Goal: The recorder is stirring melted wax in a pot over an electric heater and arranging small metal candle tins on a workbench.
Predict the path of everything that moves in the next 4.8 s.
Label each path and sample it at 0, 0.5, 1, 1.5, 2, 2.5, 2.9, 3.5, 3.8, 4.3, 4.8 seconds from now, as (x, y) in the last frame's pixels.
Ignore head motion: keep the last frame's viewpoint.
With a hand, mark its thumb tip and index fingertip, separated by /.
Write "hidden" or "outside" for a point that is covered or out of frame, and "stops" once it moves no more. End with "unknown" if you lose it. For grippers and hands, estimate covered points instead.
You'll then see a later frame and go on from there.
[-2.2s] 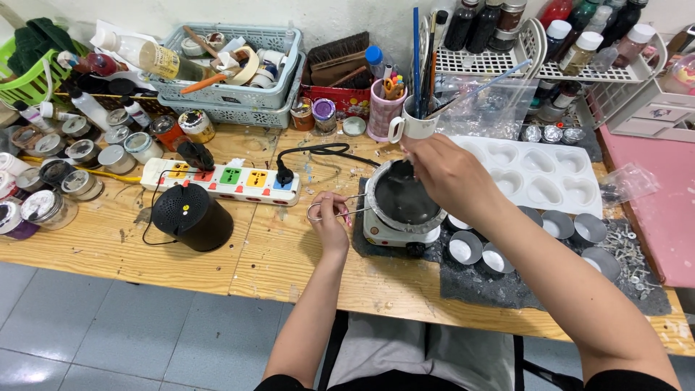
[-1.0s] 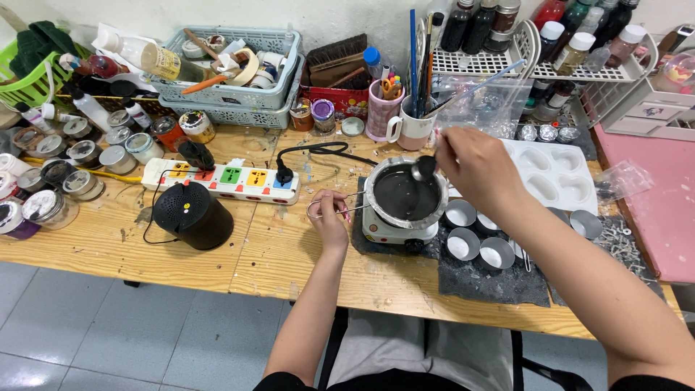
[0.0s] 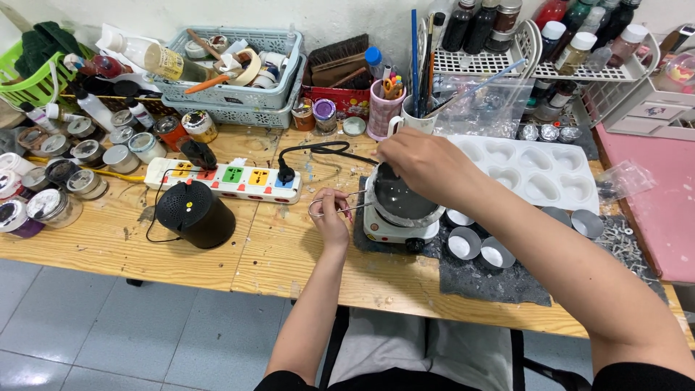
metal spoon: (387, 172) (407, 208) (465, 182) (482, 167) (479, 183) (474, 202) (466, 210) (466, 214) (463, 214) (474, 216) (446, 203)
left hand: (329, 190)/(344, 199) (330, 190)/(346, 198) (333, 191)/(343, 198) (340, 222)/(349, 221) (343, 235)/(355, 223) (344, 236)/(354, 228) (346, 237)/(356, 228) (349, 241)/(356, 231) (350, 242)/(358, 232) (363, 248)/(368, 239) (388, 261)/(381, 246)
right hand: (394, 166)/(388, 155) (418, 206)/(404, 200) (507, 185)/(515, 183) (533, 179)/(516, 173) (534, 192)/(515, 191) (524, 224)/(510, 217) (505, 246)/(495, 240) (496, 247)/(485, 241) (503, 235)/(484, 231) (514, 238)/(501, 235) (486, 217)/(482, 212)

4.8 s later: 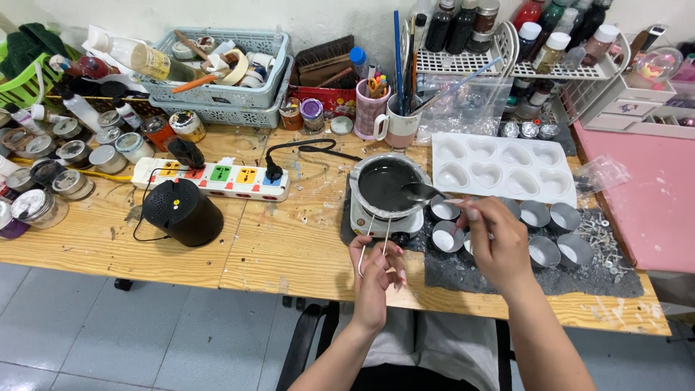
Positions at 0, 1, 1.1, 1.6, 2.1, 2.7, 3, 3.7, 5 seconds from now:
metal spoon: (431, 195) (403, 173) (404, 171) (412, 172) (414, 171) (398, 160) (414, 183) (402, 173) (401, 165)
left hand: (376, 254)/(370, 240) (394, 240)/(418, 243) (396, 233)/(418, 248) (395, 234)/(416, 252) (401, 236)/(422, 252) (402, 234)/(421, 251) (400, 236)/(423, 251) (396, 237)/(416, 255) (356, 217)/(369, 249)
right hand: (470, 209)/(466, 203) (425, 176)/(419, 169) (426, 174)/(418, 166) (442, 173)/(433, 166) (444, 177)/(437, 169) (419, 164)/(408, 157) (434, 185)/(431, 174) (424, 154)/(428, 159) (406, 164)/(409, 157)

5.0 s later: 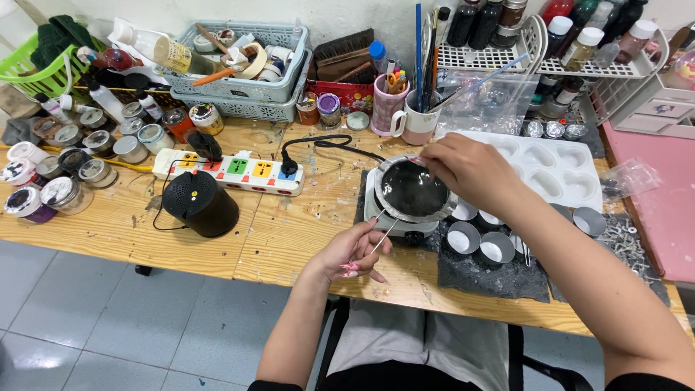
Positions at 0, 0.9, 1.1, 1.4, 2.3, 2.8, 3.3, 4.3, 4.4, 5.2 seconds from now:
metal spoon: (419, 166) (417, 206) (428, 203) (442, 176) (448, 173) (450, 179) (444, 179) (431, 194) (425, 203) (429, 212)
left hand: (371, 217)/(382, 250) (369, 216)/(370, 251) (371, 218)/(373, 252) (376, 224)/(384, 257) (388, 236)/(410, 262) (390, 235)/(412, 261) (391, 236)/(414, 261) (410, 249)/(424, 258) (411, 251)/(424, 257) (423, 305)/(422, 275)
right hand: (425, 166)/(428, 158) (447, 232)/(426, 229) (457, 205)/(448, 198) (457, 171)/(448, 172) (458, 160)/(456, 168) (464, 169)/(459, 176) (460, 174)/(453, 179) (451, 221)/(446, 203) (450, 229)/(441, 209) (498, 280)/(498, 270)

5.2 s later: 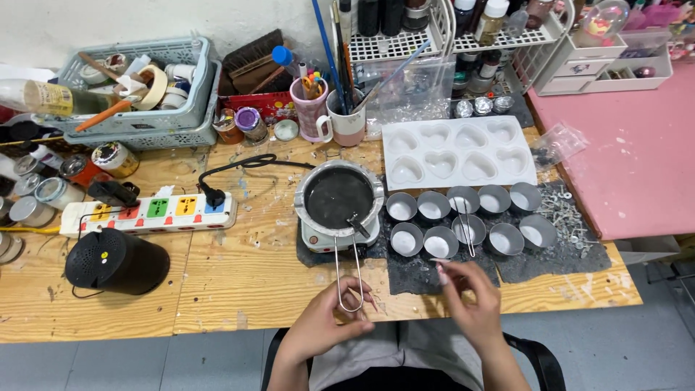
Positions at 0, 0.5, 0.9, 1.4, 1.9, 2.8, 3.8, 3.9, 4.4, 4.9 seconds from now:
metal tweezers: (466, 227) (466, 227) (466, 227) (466, 227) (466, 227) (465, 218) (594, 185) (598, 195) stops
left hand: (371, 326)/(368, 291) (364, 254)/(351, 267) (353, 261)/(349, 267) (354, 273)/(350, 265) (351, 272)/(353, 265) (400, 284)/(394, 290) (444, 276)/(442, 265) (443, 277)/(442, 266) (444, 274)/(443, 265) (520, 293)/(523, 268)
right hand: (446, 276)/(445, 266) (386, 276)/(384, 264) (364, 264)/(369, 256) (372, 261)/(377, 262) (360, 266)/(375, 266) (470, 233)/(491, 229) (601, 200)/(626, 191) (576, 215)/(591, 213) (552, 237)/(559, 227) (554, 241)/(551, 229)

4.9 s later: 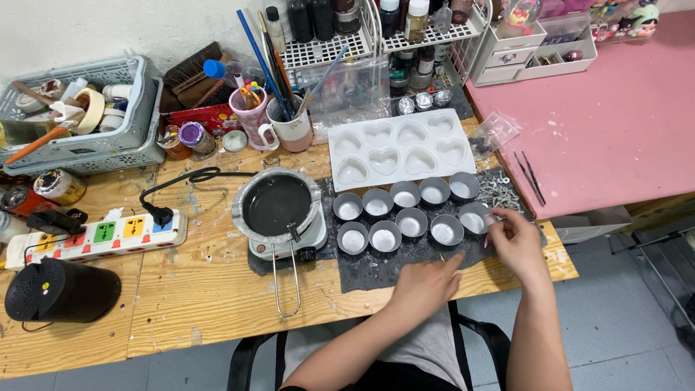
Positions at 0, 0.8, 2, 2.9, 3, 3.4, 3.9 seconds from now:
left hand: (460, 277)/(462, 252) (471, 265)/(456, 239) (470, 273)/(465, 240) (456, 283)/(449, 250) (454, 285)/(449, 255) (415, 292)/(417, 267) (295, 325)/(319, 289)
right hand: (493, 224)/(491, 213) (492, 215)/(497, 216) (472, 194)/(477, 189) (475, 242)/(502, 197) (474, 236)/(497, 200) (478, 244)/(499, 213) (406, 285)/(410, 272)

